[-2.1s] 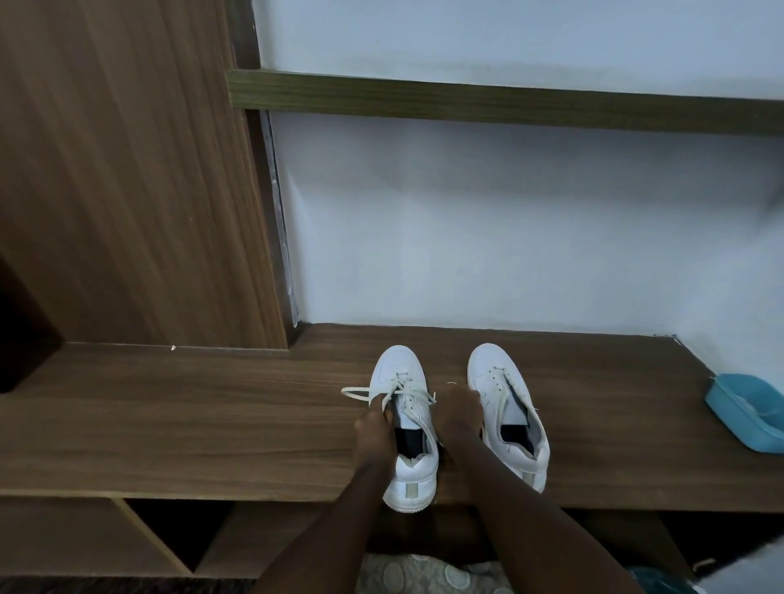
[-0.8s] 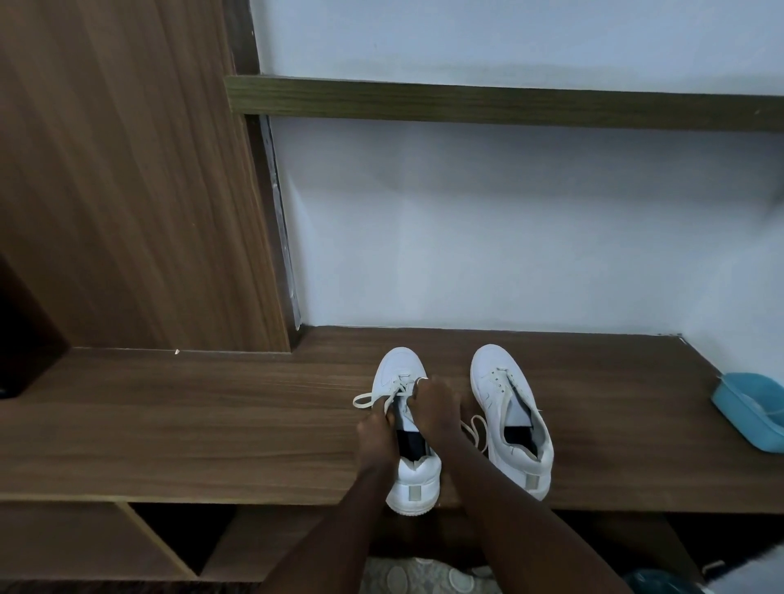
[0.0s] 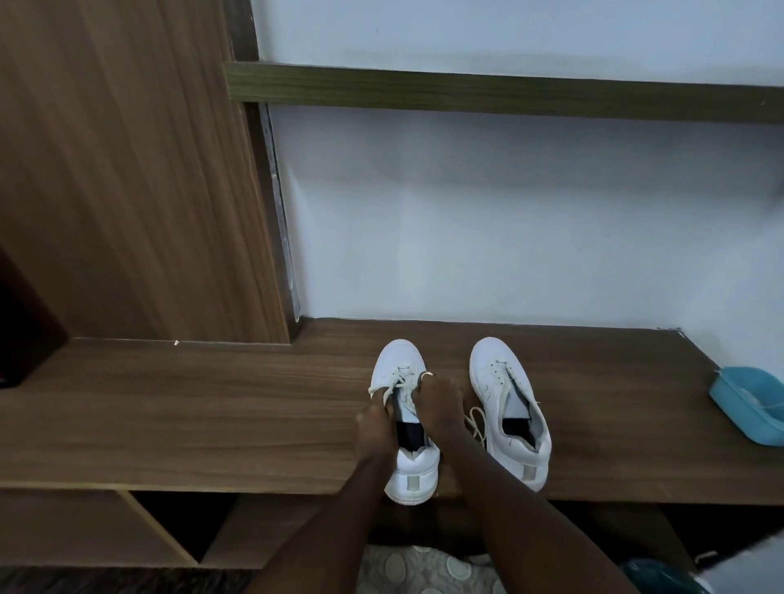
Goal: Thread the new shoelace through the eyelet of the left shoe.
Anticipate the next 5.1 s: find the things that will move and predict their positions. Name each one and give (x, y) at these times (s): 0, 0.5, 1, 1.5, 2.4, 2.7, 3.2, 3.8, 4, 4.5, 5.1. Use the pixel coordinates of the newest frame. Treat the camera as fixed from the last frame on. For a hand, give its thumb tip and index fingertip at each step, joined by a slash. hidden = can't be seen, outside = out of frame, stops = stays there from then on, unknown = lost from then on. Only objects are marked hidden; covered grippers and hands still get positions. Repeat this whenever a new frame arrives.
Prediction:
white shoelace: (404, 383) (417, 393) (403, 385) (405, 385) (471, 431) (471, 431) (470, 416) (462, 412) stops
left hand: (387, 395)/(388, 387) (388, 396)/(389, 388) (386, 397)/(389, 390) (384, 396)/(387, 390) (390, 397)/(392, 390) (392, 399)/(388, 394) (394, 377)/(398, 383) (387, 389)/(391, 391) (393, 384)/(400, 374) (376, 380)/(374, 379) (387, 379)/(388, 378)
right hand: (421, 382)/(424, 385) (452, 396)/(454, 400) (423, 383)/(425, 385) (419, 385)/(423, 387) (408, 406)/(420, 406) (417, 417)/(421, 412) (422, 423)/(421, 416) (424, 430)/(423, 419) (426, 427)/(423, 419) (432, 417)/(425, 413) (433, 418)/(424, 414)

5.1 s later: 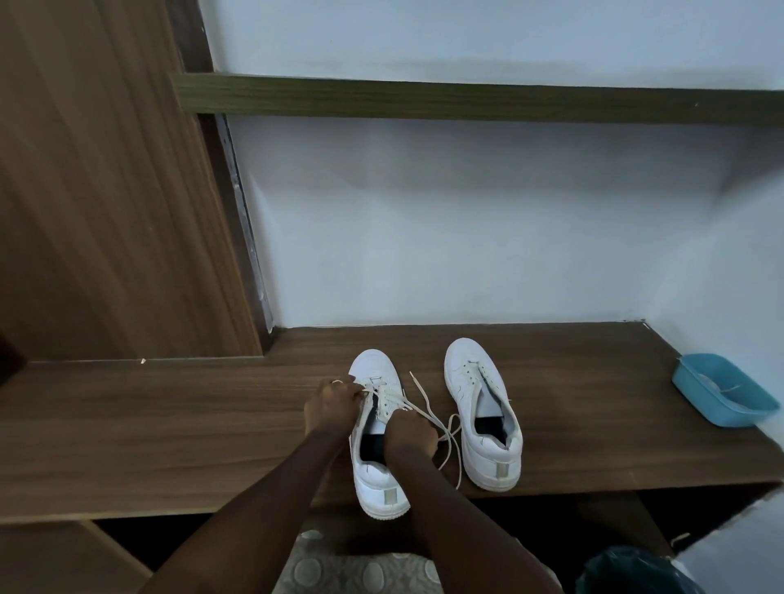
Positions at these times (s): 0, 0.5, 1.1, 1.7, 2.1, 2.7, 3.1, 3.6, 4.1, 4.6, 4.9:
white shoelace: (419, 412) (416, 409) (405, 402) (404, 400) (395, 397) (399, 397) (390, 396) (379, 396) (388, 393) (372, 396) (374, 394)
left hand: (359, 385)/(361, 385) (370, 409)/(373, 392) (336, 389)/(338, 393) (362, 394)/(361, 399) (330, 407)/(332, 411) (365, 390)/(369, 388) (341, 399)/(344, 399) (323, 404)/(322, 409) (361, 385)/(358, 396) (319, 402)/(315, 410) (331, 394)/(332, 390)

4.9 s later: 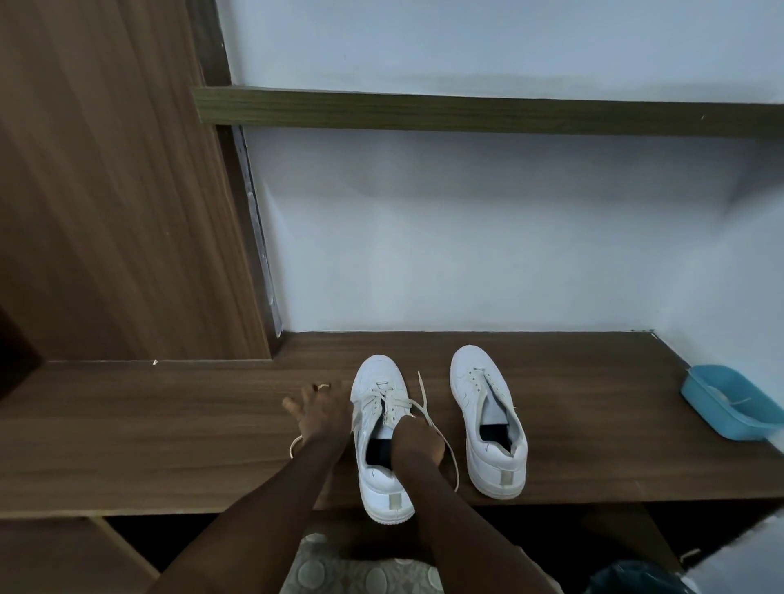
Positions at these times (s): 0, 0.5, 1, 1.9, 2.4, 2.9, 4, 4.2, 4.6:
white shoelace: (381, 397) (385, 398) (371, 399) (373, 398) (369, 400) (398, 401) (424, 411) stops
left hand: (338, 398)/(339, 394) (361, 398)/(362, 403) (317, 413)/(323, 415) (353, 409)/(351, 412) (332, 410)/(335, 409) (377, 384)/(382, 380) (375, 412)/(379, 405) (370, 421)/(371, 413) (372, 396)/(369, 390)
right hand: (414, 428)/(406, 425) (416, 427)/(407, 425) (415, 430)/(406, 427) (415, 429)/(407, 426) (414, 430)/(408, 424) (407, 427)/(407, 415) (402, 415)/(395, 412) stops

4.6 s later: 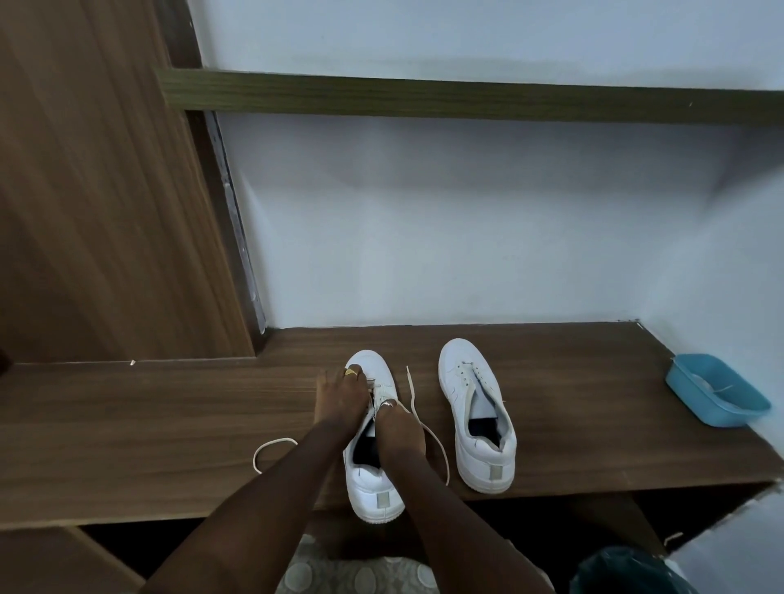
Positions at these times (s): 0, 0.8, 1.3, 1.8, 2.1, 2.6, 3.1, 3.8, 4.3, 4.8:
white shoelace: (412, 408) (368, 391) (369, 391) (354, 392) (362, 391) (355, 391) (366, 390) (352, 391) (359, 392) (305, 412)
left hand: (359, 394)/(356, 386) (350, 400)/(347, 399) (357, 386)/(356, 387) (331, 411)/(329, 412) (342, 385)/(341, 371) (332, 401)/(336, 403) (351, 381)/(352, 373) (329, 391)/(329, 386) (340, 391)/(346, 388) (350, 389)/(352, 394)

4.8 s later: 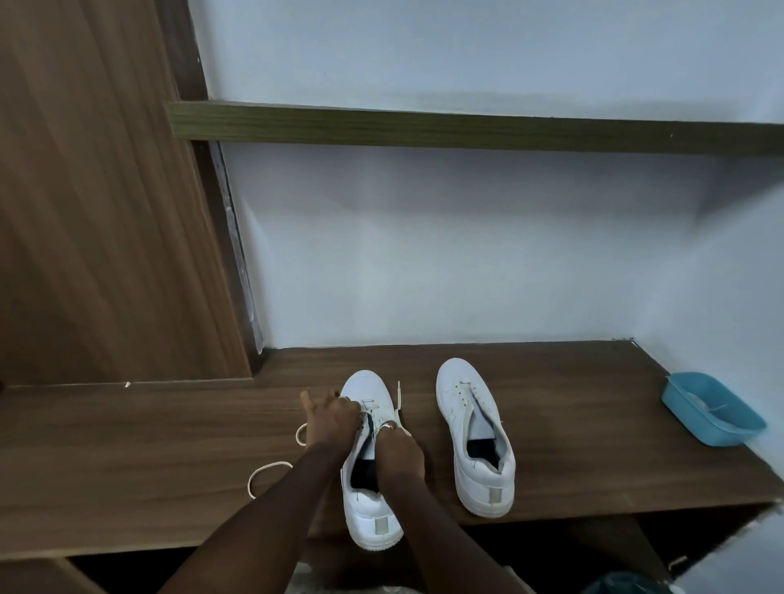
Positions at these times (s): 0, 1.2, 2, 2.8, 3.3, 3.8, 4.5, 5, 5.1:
white shoelace: (303, 435) (349, 415) (293, 439) (293, 442) (336, 431) (293, 446) (322, 447) (289, 460) (289, 460)
left hand: (348, 410)/(350, 415) (330, 419)/(333, 421) (348, 410)/(346, 418) (353, 410)/(355, 407) (312, 429)/(318, 427) (348, 412)/(350, 408) (296, 432)/(301, 434) (375, 435)/(361, 454) (376, 438)/(361, 452)

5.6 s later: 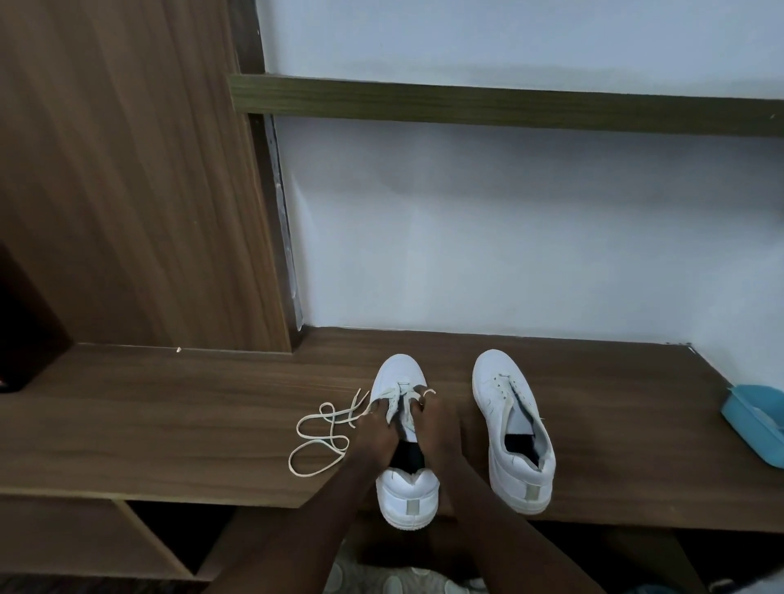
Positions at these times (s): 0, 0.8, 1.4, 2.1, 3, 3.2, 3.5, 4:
white shoelace: (331, 426) (333, 425) (335, 423) (338, 420) (342, 416) stops
right hand: (413, 395)/(414, 386) (410, 386)/(413, 395) (408, 388)/(407, 388) (407, 392)/(403, 391) (419, 393)/(415, 387) (413, 395)/(411, 392) (408, 394)/(406, 390) (435, 394)/(437, 392)

